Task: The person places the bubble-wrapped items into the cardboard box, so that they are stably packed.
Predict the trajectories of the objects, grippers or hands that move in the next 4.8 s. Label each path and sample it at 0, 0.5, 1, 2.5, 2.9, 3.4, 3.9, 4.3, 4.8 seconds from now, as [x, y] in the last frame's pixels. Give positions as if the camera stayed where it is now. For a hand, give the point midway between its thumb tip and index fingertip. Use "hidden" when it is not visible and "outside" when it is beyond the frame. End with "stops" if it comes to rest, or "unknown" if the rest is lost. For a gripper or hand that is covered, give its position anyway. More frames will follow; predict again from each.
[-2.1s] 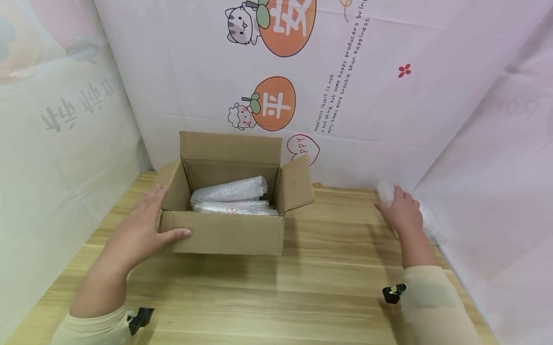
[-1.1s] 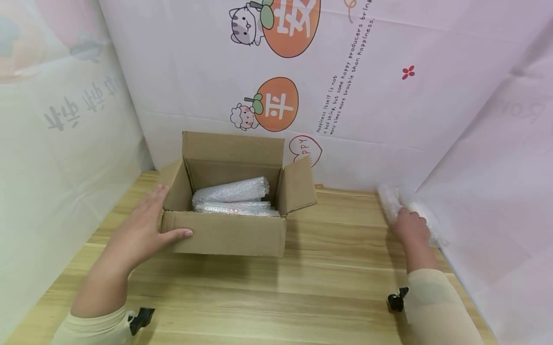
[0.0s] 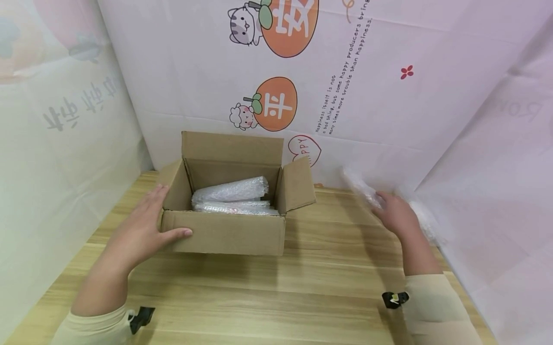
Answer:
bubble-wrapped item with colorful pattern: [367, 191] [348, 178] [334, 163] [252, 152] [232, 160] [230, 178] [230, 182] [230, 183] [234, 188]
right hand: [379, 200] [366, 188] [356, 176] [279, 157] [259, 161] [251, 176] [254, 182] [251, 184] [261, 167]

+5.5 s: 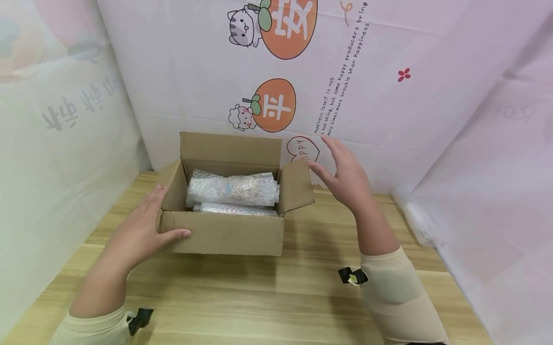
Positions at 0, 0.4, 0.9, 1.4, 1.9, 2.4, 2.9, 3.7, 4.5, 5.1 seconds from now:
white bubble-wrapped roll: [417, 218] [417, 218] [417, 218] [417, 218] [417, 218] [417, 218] [414, 214] [404, 204] [381, 179] [355, 162]
right hand: [321, 150] [353, 162] [388, 182] [412, 200] [420, 215] [425, 225] [425, 226] [421, 214] [402, 192] [378, 177]

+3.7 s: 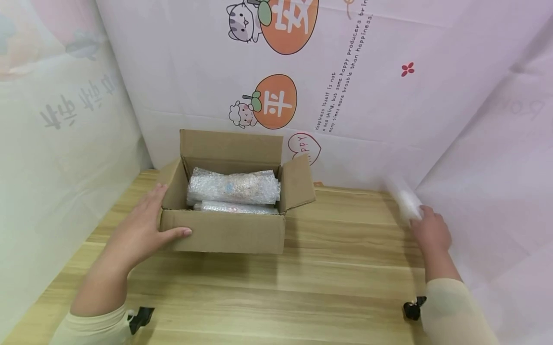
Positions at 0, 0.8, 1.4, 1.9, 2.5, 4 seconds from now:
white bubble-wrapped roll: [408, 202] [384, 178] [358, 161] [321, 149] [273, 150] [223, 196]
right hand: [424, 212] [405, 189] [381, 174] [351, 164] [308, 163] [248, 202]

